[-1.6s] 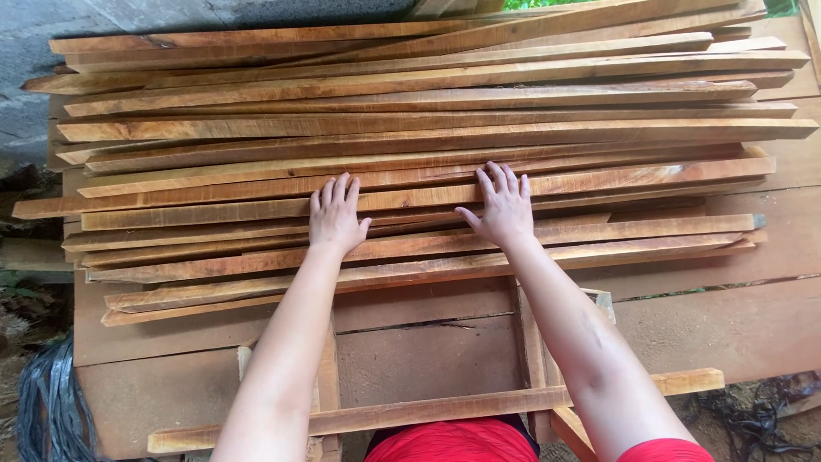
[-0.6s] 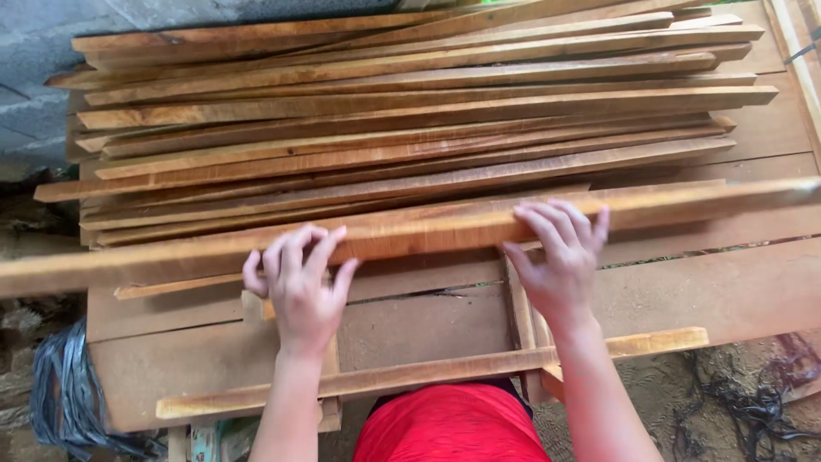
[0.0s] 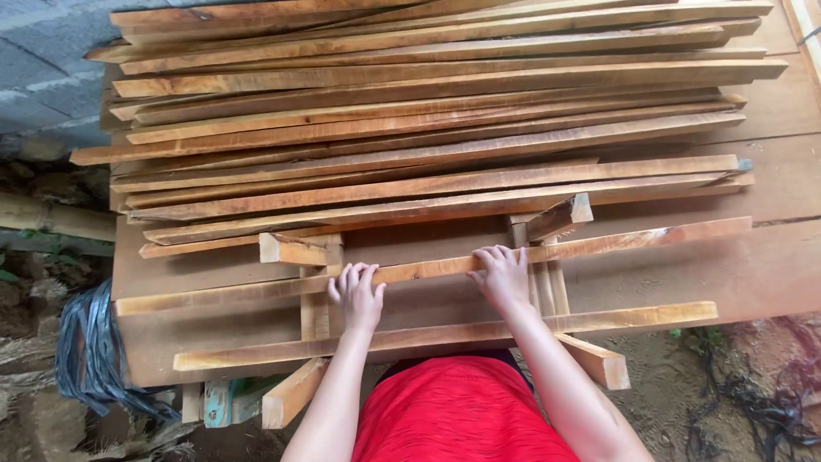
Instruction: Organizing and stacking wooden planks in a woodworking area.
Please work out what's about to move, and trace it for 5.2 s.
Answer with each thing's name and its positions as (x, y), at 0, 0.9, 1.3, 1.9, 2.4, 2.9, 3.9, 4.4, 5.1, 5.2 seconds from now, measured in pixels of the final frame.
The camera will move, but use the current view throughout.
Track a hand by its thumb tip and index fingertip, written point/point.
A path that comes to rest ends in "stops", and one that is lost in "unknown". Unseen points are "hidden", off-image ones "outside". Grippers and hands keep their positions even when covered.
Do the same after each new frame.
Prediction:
light wooden plank with reddish end: (434, 268) (439, 261) (439, 295) (444, 318) stops
left hand: (385, 287)/(374, 269) (425, 347)/(431, 337) (421, 347)/(429, 337) (429, 347)/(433, 338) (428, 345)/(400, 306) (427, 351)/(403, 299) (428, 342)/(402, 307) (425, 306)/(402, 300) (394, 164)/(375, 141) (392, 169)/(374, 145)
right hand: (470, 274)/(478, 252) (434, 273)/(439, 251) (438, 304)/(442, 284) (439, 337)/(452, 308) (439, 334)/(452, 307) (431, 331)/(446, 304) (435, 320)/(450, 302) (432, 307)/(445, 306) (449, 145)/(459, 121) (448, 153)/(458, 125)

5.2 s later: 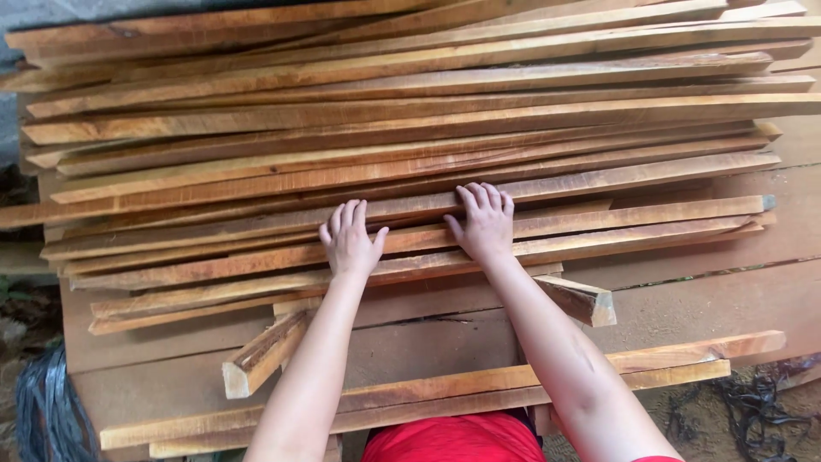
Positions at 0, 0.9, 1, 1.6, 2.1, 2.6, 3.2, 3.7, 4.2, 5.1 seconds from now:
long grey-brown wooden plank: (417, 205) (439, 399) (437, 408) (434, 331) (435, 352) (433, 364) (429, 373) (438, 370) stops
left hand: (385, 226)/(363, 197) (379, 428)/(364, 400) (387, 440)/(377, 412) (402, 359)/(396, 344) (423, 430)/(427, 410) stops
right hand: (451, 213)/(463, 182) (491, 428)/(501, 401) (488, 434)/(490, 407) (432, 349)/(436, 324) (426, 369)/(428, 346) (429, 384)/(438, 359) (420, 394)/(430, 367) (426, 394)/(443, 362) (427, 399)/(443, 367) (427, 395)/(438, 361)

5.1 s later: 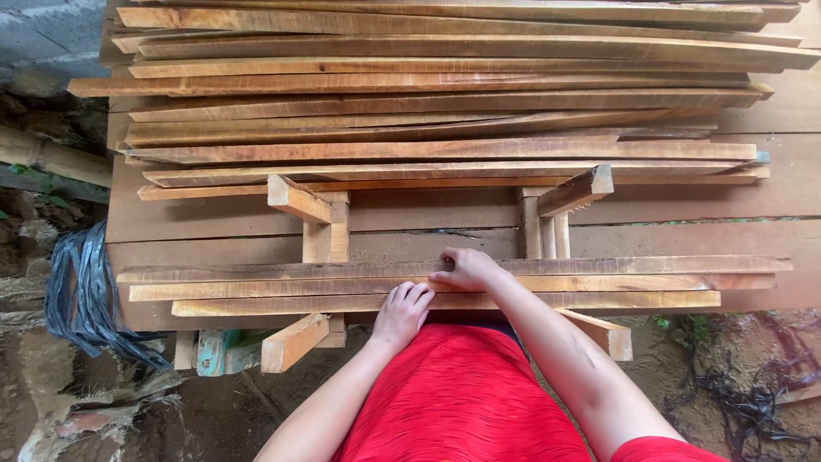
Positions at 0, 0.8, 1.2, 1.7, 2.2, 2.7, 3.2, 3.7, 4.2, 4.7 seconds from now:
pale wooden plank with pointed ends: (449, 169) (449, 169) (449, 169) (449, 169) (448, 177) (453, 134) (438, 249) (444, 231) (451, 230) (447, 253)
left hand: (426, 311)/(430, 292) (427, 308)/(431, 291) (427, 311)/(399, 258) (423, 191)/(403, 153) (399, 189)/(400, 164) (409, 140)/(417, 114) (411, 260)/(410, 238) (408, 251)/(399, 232) (423, 314)/(425, 272) (427, 312)/(423, 272)
right hand: (432, 277)/(445, 258) (425, 281)/(450, 260) (421, 277)/(450, 266) (439, 191)/(455, 176) (460, 179)/(461, 155) (475, 138)/(501, 108) (453, 258)/(466, 240) (445, 241)/(452, 218) (446, 237)/(450, 218) (443, 256)/(448, 242)

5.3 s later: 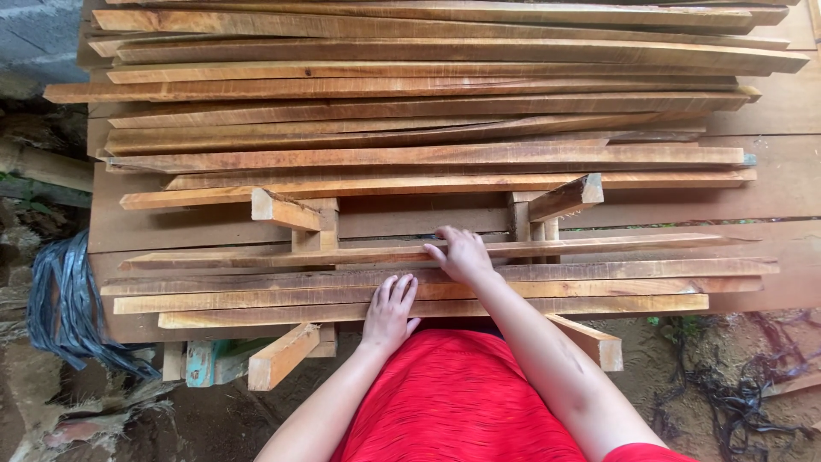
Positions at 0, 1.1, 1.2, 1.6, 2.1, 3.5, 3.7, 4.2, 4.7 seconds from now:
left hand: (418, 320)/(414, 279) (418, 320)/(413, 279) (418, 320)/(413, 280) (417, 322)/(415, 280) (416, 320)/(415, 278) (415, 322)/(414, 280) (416, 321)/(413, 280) (416, 322)/(408, 271) (414, 322)/(393, 259)
right hand: (426, 248)/(440, 242) (420, 261)/(438, 249) (419, 266)/(437, 253) (421, 263)/(442, 255) (411, 270)/(445, 259) (423, 261)/(442, 247) (415, 258)/(432, 246) (410, 264)/(423, 249) (405, 276)/(436, 269)

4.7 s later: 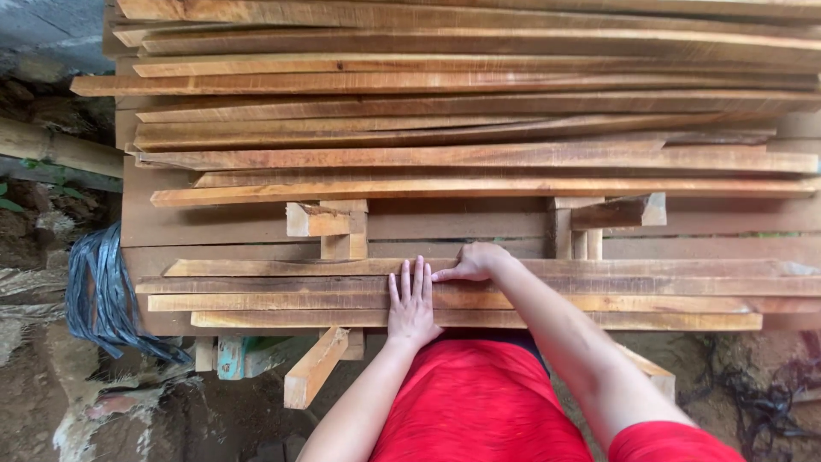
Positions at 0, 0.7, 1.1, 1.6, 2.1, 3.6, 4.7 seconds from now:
reddish wooden plank with tapered tip: (464, 155) (464, 155) (464, 155) (464, 155) (467, 162) (480, 335) (473, 314)
thin orange wooden plank: (478, 187) (478, 187) (478, 187) (478, 187) (467, 179) (479, 148) (479, 148)
left hand: (443, 327)/(423, 263) (443, 327)/(427, 261) (450, 264)/(430, 244) (424, 197)/(412, 142) (419, 184)/(410, 144) (438, 353)/(429, 327) (429, 328)/(425, 306)
right hand: (436, 282)/(467, 274) (439, 281)/(468, 268) (452, 236)/(464, 227) (492, 190)/(503, 133) (495, 181)/(506, 139) (522, 353)/(531, 322) (500, 330)/(506, 308)

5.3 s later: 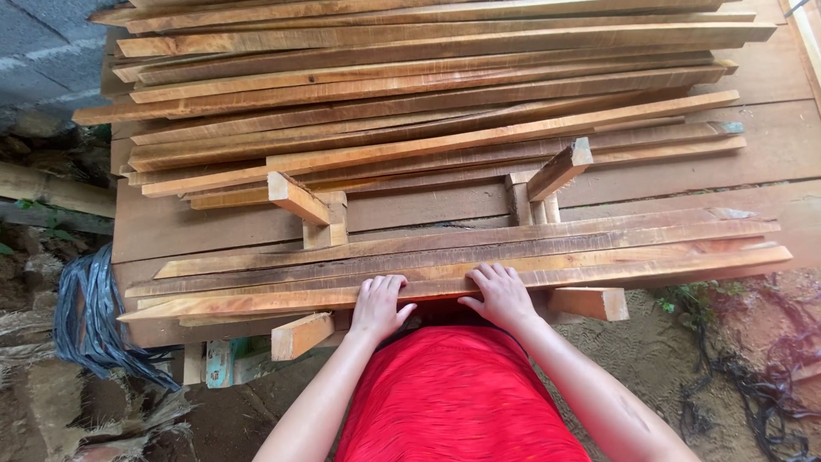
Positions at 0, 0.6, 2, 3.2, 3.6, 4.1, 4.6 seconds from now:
bunch of long yellowish planks: hidden hidden hidden (402, 11) (401, 27) (415, 99) (416, 102)
tan wooden plank with rounded tip: hidden hidden hidden outside (401, 2) (419, 13) (413, 17)
left hand: (412, 306)/(402, 284) (406, 307)/(405, 284) (415, 302)/(406, 283) (362, 32)/outside (354, 46)/(337, 12) (370, 119)/(348, 81) (352, 76)/(341, 16)
right hand: (462, 300)/(471, 275) (465, 300)/(470, 278) (431, 252)/(453, 223) (428, 6)/outside (439, 29)/outside (459, 105)/(475, 70) (448, 57)/(456, 17)

